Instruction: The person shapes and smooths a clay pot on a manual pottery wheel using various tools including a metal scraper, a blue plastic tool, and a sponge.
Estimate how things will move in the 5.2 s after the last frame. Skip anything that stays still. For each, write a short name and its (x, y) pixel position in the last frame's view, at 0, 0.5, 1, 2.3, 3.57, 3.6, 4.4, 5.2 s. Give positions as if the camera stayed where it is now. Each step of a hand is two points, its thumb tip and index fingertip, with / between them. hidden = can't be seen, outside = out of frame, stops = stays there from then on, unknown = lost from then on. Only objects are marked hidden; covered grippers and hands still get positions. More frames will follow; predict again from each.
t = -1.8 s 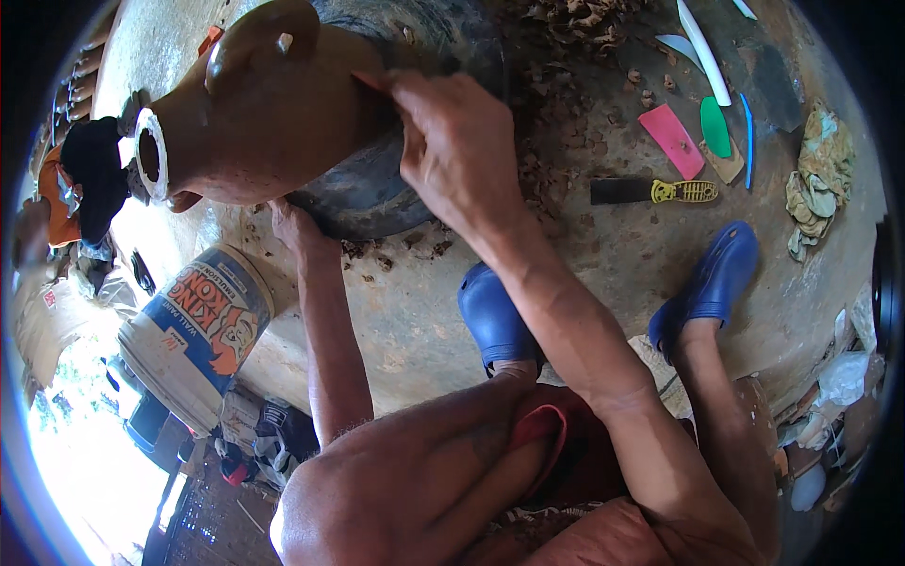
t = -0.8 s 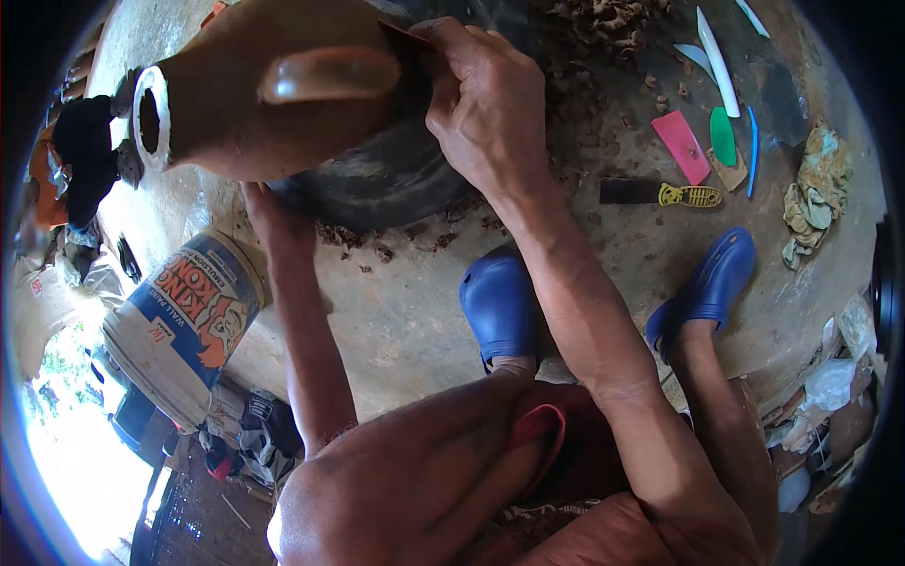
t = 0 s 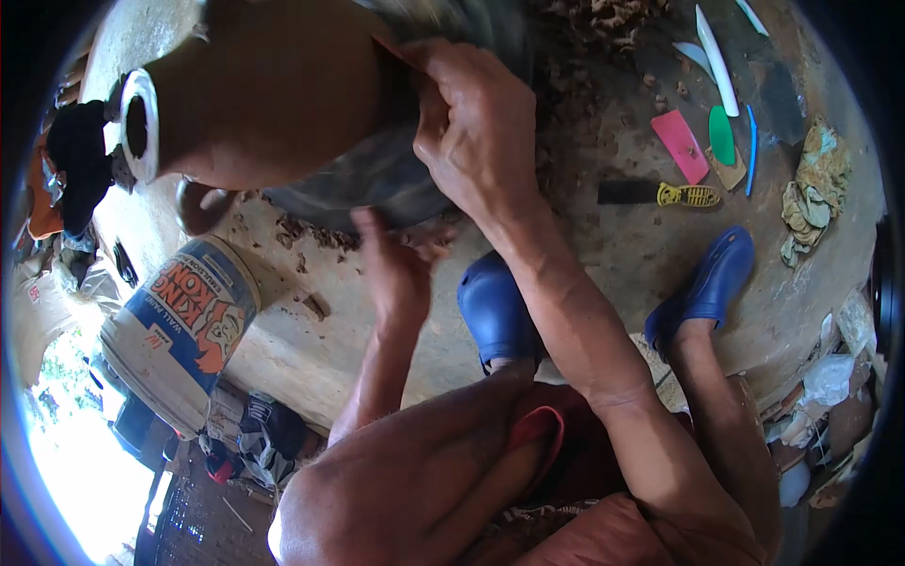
two-handled clay pot: (262, 96) (261, 98) (254, 87) (238, 98) (258, 100) (257, 100) (338, 78) (331, 75)
dark round pottery wheel: (389, 125) (392, 123) (389, 119) (366, 81) (369, 87) (365, 84) (392, 78) (401, 73)
red plastic scraper card: (396, 54) (399, 60) (395, 55) (404, 88) (659, 135) (693, 135) (728, 148) (728, 148)
dark metal scraper sheet: (781, 102) (781, 102) (781, 102) (781, 102) (781, 102) (781, 102) (781, 102) (378, 61)
left hand: (340, 211)/(370, 190) (364, 213)/(398, 196) (382, 207)/(412, 196) (267, 183)/(307, 157) (252, 161)/(276, 144) (252, 160)/(276, 143) (243, 133)/(273, 124) (322, 156)/(288, 131)
right hand: (438, 78)/(407, 56) (439, 83)/(414, 61) (435, 81)/(411, 61) (405, 134)/(400, 110) (624, 153)/(626, 143) (657, 151)/(658, 140) unknown

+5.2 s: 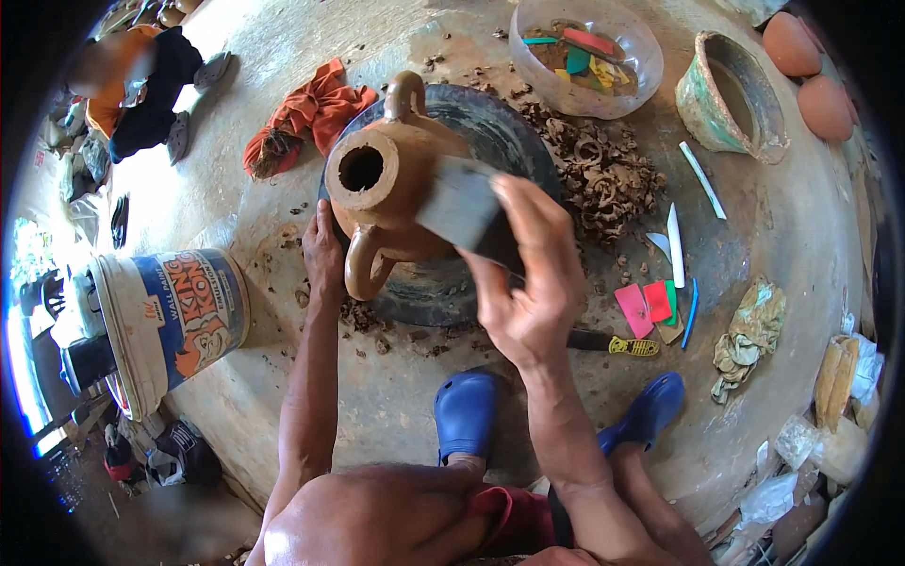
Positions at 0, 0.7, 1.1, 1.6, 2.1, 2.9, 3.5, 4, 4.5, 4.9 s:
dark metal scraper sheet: (467, 209) (494, 186) (484, 260) (481, 222) (491, 244) (493, 267) (477, 285) (521, 150) (529, 253) (752, 292)
left hand: (362, 247)/(345, 214) (357, 246)/(347, 234) (405, 298)/(423, 296) (335, 234)/(335, 223) (336, 242)/(330, 232) (352, 279)/(356, 271) (340, 248)/(333, 232) (322, 217)/(340, 213) (335, 234)/(331, 217) (301, 238)/(304, 230)
right hand: (470, 251)/(488, 189) (492, 199)/(510, 155) (478, 242)/(501, 214) (486, 250)/(497, 193) (487, 259)/(510, 213) (491, 284)/(507, 234) (475, 289)/(493, 224) (526, 172)/(525, 118) (532, 248)/(545, 206) (738, 288)/(760, 286)

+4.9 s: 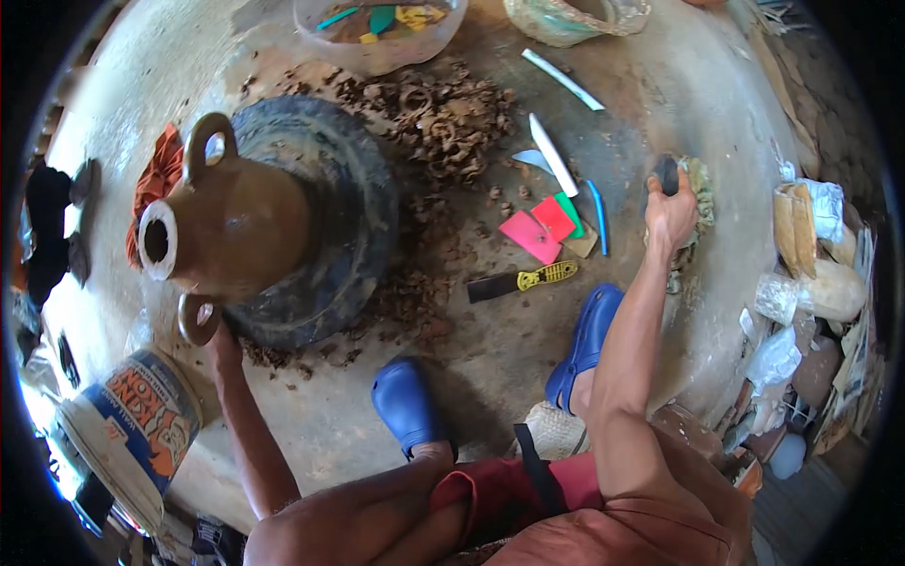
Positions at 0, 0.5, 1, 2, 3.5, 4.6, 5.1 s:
two-handled clay pot: (229, 229) (229, 229) (229, 229) (229, 235) (246, 221) (233, 229) (220, 232)
dark metal scraper sheet: (666, 175) (646, 214) stops
pale blue plastic smoothing tool: (532, 158) (525, 155) (543, 153) (347, 45) (309, 204) (229, 211) (198, 224)
left hand: (206, 299)/(207, 291) (203, 298)/(209, 299) (227, 300)/(210, 293) (219, 292)/(225, 286) (240, 298)/(241, 290) (261, 324)/(266, 328) (217, 298)/(226, 291)
right hand: (649, 176)/(675, 166) (538, 162)/(536, 146) (549, 149)/(552, 141) (376, 42)/(372, 42) (333, 176)/(333, 177) (261, 195)/(265, 192) (236, 223)/(241, 225)

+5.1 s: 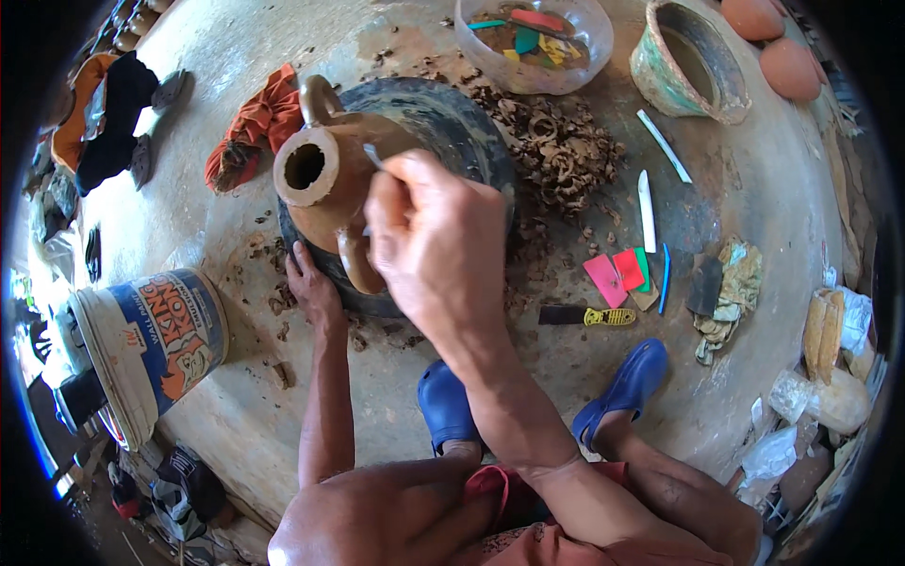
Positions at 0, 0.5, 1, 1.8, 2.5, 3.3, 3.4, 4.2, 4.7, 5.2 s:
two-handled clay pot: (346, 181) (364, 180) (360, 174) (354, 176) (361, 183) (376, 182) (370, 186) (340, 184) (339, 182) (375, 177)
pale blue plastic smoothing tool: (373, 163) (437, 200) (375, 187) (441, 175) (438, 169) (439, 153) (391, 128) (456, 163) (433, 182) (377, 136)
left hand: (296, 243)/(302, 240) (307, 248)/(311, 250) (307, 252)/(306, 255) (297, 239)/(299, 236) (296, 210)/(304, 202) (292, 200)/(305, 201) (290, 202)/(303, 202) (316, 246)/(307, 229) (321, 245)/(305, 232) (323, 261)/(320, 265)
right hand: (393, 179)/(396, 182) (438, 199)/(435, 200) (417, 187)/(401, 171) (456, 174)/(446, 167) (448, 155)/(442, 154) (434, 131)/(429, 129) (420, 124)/(410, 115) (467, 178)/(450, 167) (449, 188)/(445, 171) (395, 122)/(390, 108)

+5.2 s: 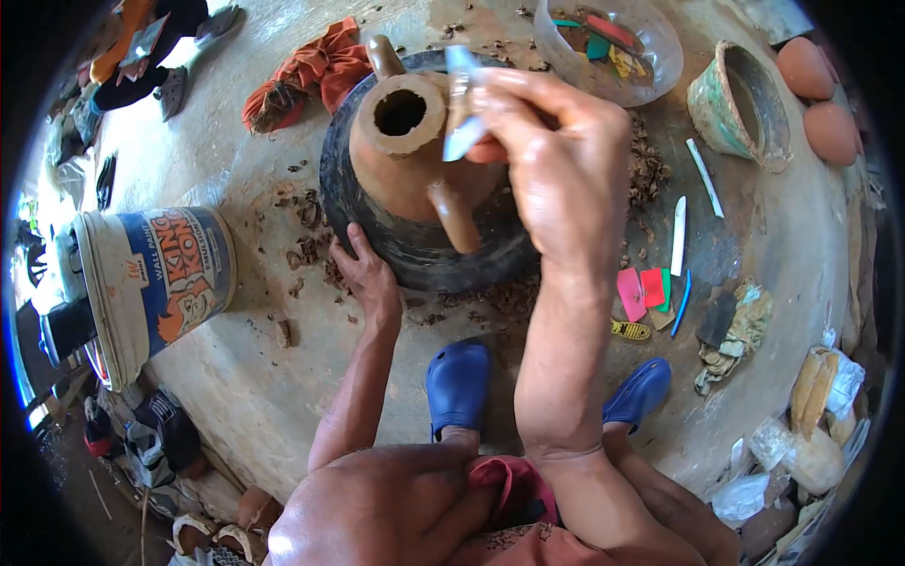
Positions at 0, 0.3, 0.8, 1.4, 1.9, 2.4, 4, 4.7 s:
two-handled clay pot: (417, 149) (431, 147) (434, 146) (432, 146) (410, 147) (423, 148) (384, 153) (395, 151)
pale blue plastic smoothing tool: (461, 103) (503, 130) (505, 89) (537, 106) (496, 165) (511, 163) (425, 133) (440, 121)
left hand: (351, 224)/(343, 228) (379, 251)/(365, 250) (434, 268)/(425, 264) (354, 235)/(358, 232) (320, 186)/(325, 180) (344, 212)/(348, 212) (345, 223)/(336, 228) (367, 238)/(347, 245)
right hand: (486, 94)/(477, 80) (518, 112)/(519, 110) (498, 74)/(489, 77) (550, 103)/(542, 95) (513, 145)/(508, 140) (527, 146)/(521, 144) (448, 108)/(442, 119) (465, 103)/(463, 111)

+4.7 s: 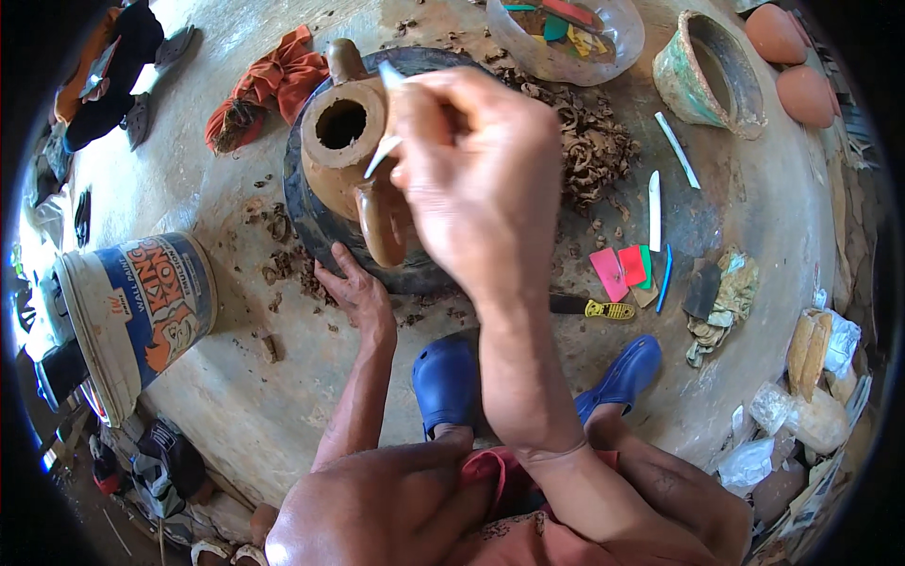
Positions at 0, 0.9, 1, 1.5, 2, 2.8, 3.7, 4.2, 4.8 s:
two-handled clay pot: (356, 153) (383, 138) (383, 137) (369, 136) (342, 140) (363, 151) (357, 153) (357, 151) (335, 149)
pale blue plastic smoothing tool: (386, 120) (507, 98) (471, 112) (437, 177) (416, 150) (428, 89) (399, 83) (445, 82) (467, 127)
left hand: (336, 244)/(318, 253) (352, 255)/(326, 263) (353, 255)/(327, 262) (354, 256)/(332, 262) (345, 257)/(321, 264) (326, 218)/(312, 200) (317, 220)/(306, 200) (317, 213)/(299, 192) (283, 211)/(279, 200)
right hand: (409, 98)/(409, 106) (519, 95)/(518, 77) (498, 115)/(497, 92) (448, 208)/(438, 195) (440, 168)/(435, 160) (467, 104)/(446, 81) (440, 89)/(418, 73) (475, 98)/(463, 83) (483, 145)/(474, 127)

